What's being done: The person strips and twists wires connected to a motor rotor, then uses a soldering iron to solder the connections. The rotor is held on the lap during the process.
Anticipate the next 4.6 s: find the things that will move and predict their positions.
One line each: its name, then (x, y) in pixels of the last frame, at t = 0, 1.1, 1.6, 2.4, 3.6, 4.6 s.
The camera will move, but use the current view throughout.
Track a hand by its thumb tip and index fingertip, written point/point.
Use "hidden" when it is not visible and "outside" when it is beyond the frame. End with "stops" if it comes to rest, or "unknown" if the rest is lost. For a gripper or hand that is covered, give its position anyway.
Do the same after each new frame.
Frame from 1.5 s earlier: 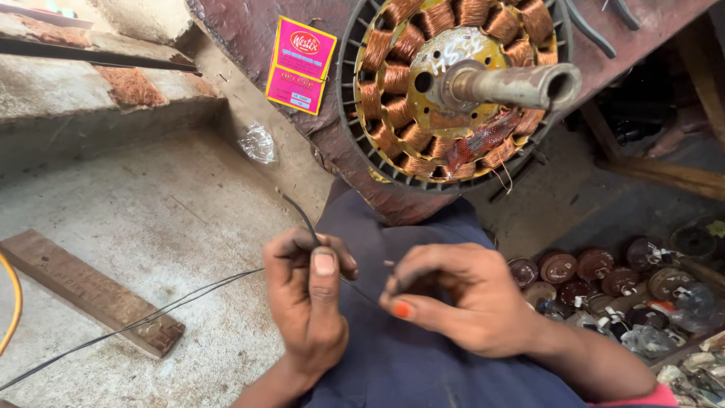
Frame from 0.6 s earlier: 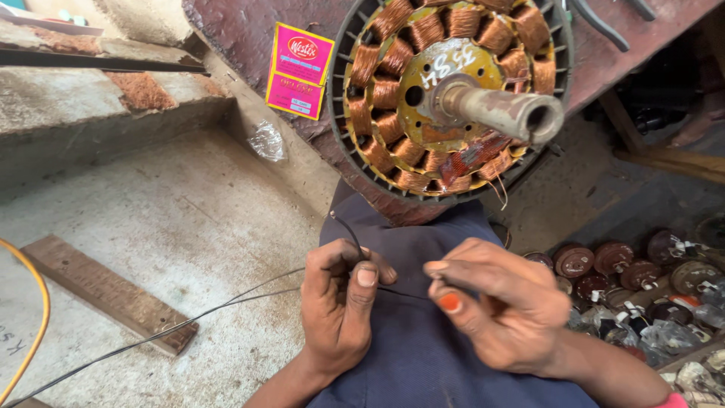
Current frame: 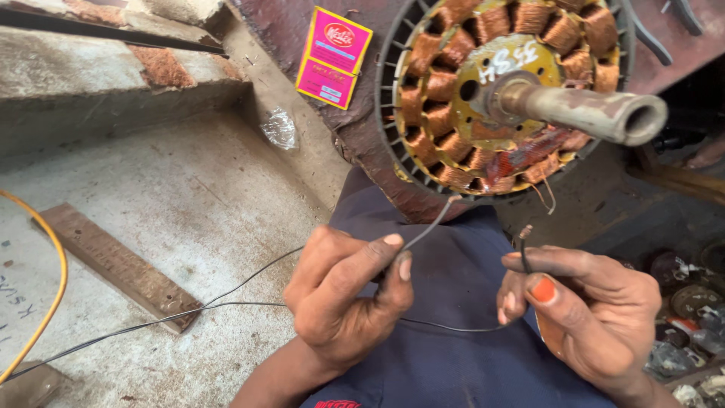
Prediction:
black test lead wire: (410, 244) (292, 229) (238, 196) (313, 229) (398, 234) (424, 237)
black test lead wire: (526, 266) (338, 234) (267, 204) (358, 254) (534, 283) (554, 298)
left hand: (409, 251)/(392, 239) (309, 237)/(299, 230) (241, 168)/(235, 172) (322, 271)/(318, 249) (386, 240)/(374, 239) (404, 241)/(408, 262)
right hand: (551, 289)/(530, 259) (337, 256)/(342, 236) (438, 213)/(445, 201) (368, 285)/(363, 280) (519, 293)/(574, 309) (538, 310)/(609, 322)

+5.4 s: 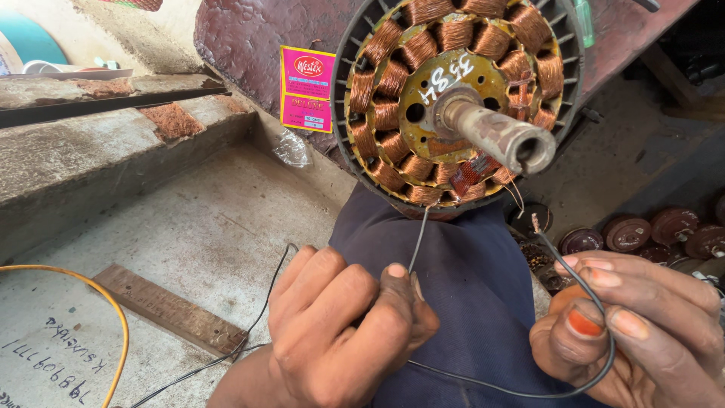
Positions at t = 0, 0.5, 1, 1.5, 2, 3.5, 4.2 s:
black test lead wire: (413, 257) (439, 255) (435, 258) (435, 257) (438, 259) (392, 250) (333, 248)
black test lead wire: (572, 272) (571, 271) (577, 276) (552, 270) (547, 269) (548, 266) (367, 235)
left hand: (394, 260)/(391, 289) (423, 258)/(426, 282) (417, 262)/(422, 282) (418, 258)/(419, 288) (424, 263)/(423, 288) (379, 253)/(379, 277) (343, 265)/(335, 253)
right hand: (542, 298)/(613, 295) (552, 291)/(617, 293) (546, 314)/(626, 300) (526, 303)/(593, 292) (535, 294)/(582, 284) (545, 297)/(588, 285) (395, 275)/(393, 258)

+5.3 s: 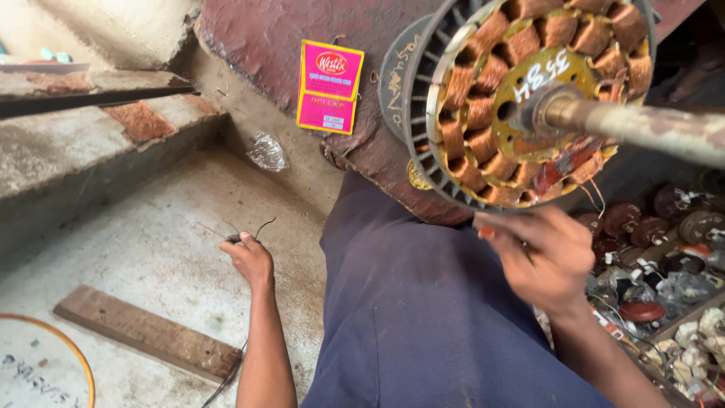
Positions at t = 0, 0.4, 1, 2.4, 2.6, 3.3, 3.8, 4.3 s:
black test lead wire: (233, 238) (225, 208) (220, 183) (224, 203) (242, 241) (455, 265) (481, 252) (481, 254)
black test lead wire: (258, 231) (250, 202) (244, 181) (251, 200) (287, 261) (646, 324) (647, 278) (572, 241)
small piece of sandpaper: hidden (524, 251) (513, 234) hidden hidden hidden hidden hidden
left hand: (233, 206)/(222, 215) (228, 174)/(220, 184) (225, 147)/(217, 160) (221, 178)/(216, 182) (255, 243)/(244, 238) (445, 276)/(433, 276) (476, 263)/(470, 263) (474, 268)/(470, 271)
right hand: (481, 214)/(483, 203) (532, 260)/(548, 240) (517, 231)/(545, 228) (468, 157)/(486, 143) (412, 271)/(407, 265) (584, 319)/(635, 322) (626, 282)/(684, 282) (569, 264)/(599, 247)

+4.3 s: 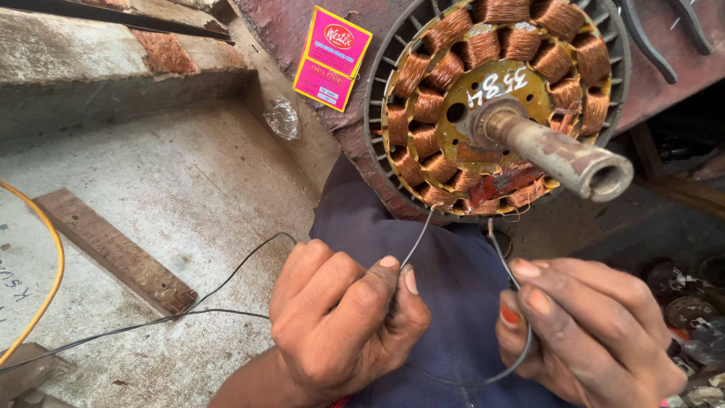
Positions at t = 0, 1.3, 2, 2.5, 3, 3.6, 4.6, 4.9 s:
black test lead wire: (408, 256) (426, 260) (390, 240) (304, 268) (243, 208) (241, 169) (243, 142) (238, 139)
black test lead wire: (509, 272) (535, 266) (525, 263) (413, 309) (223, 284) (262, 176) (262, 151) (256, 146)
left hand: (400, 268)/(390, 268) (410, 266)/(408, 282) (384, 245)/(376, 260) (318, 264)/(281, 253) (251, 200)/(223, 180) (250, 150)/(237, 133) (256, 121)/(248, 102) (248, 117)/(240, 98)
right hand: (503, 295)/(526, 283) (520, 285)/(553, 277) (517, 294)/(542, 281) (424, 336)/(437, 325) (373, 235)/(364, 217) (452, 201)/(469, 185) (419, 231)/(450, 227) (417, 223)/(452, 223)

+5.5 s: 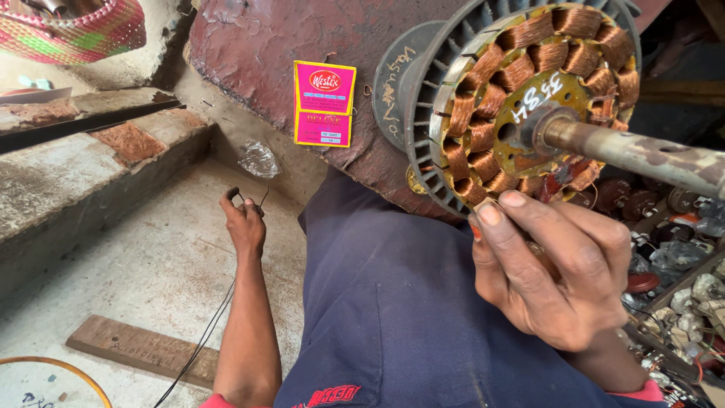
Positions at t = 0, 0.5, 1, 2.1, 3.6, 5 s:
black test lead wire: (242, 199) (241, 200) (243, 199) (239, 194) (287, 258) (431, 242)
black test lead wire: (262, 202) (261, 202) (264, 201) (261, 196) (366, 257) (576, 247)
left hand: (246, 176)/(230, 161) (245, 179)/(230, 164) (247, 180)/(232, 166) (245, 172)/(229, 157) (304, 269)/(269, 248) (421, 253)/(419, 248)
right hand: (482, 227)/(483, 210) (496, 220)/(489, 209) (488, 211)/(482, 209) (472, 201)/(470, 199) (374, 285)/(357, 278) (585, 263)/(622, 256)

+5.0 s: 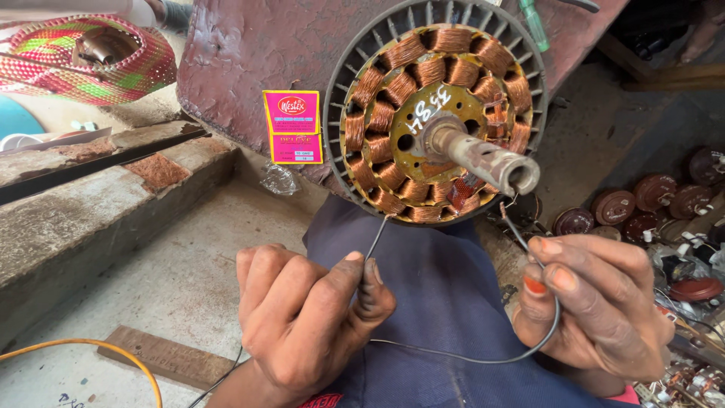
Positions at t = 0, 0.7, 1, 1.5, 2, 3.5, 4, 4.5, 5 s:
black test lead wire: (527, 248) (482, 266) (476, 257) (474, 257) (483, 263) (493, 260) (497, 259) (497, 250) (532, 248)
right hand: (541, 264)/(567, 256) (488, 279)/(512, 270) (485, 267)/(503, 255) (487, 269)/(505, 251) (490, 271)/(509, 256) (498, 270)/(519, 257) (500, 264)/(522, 253) (504, 260)/(522, 248) (541, 257)/(562, 248)

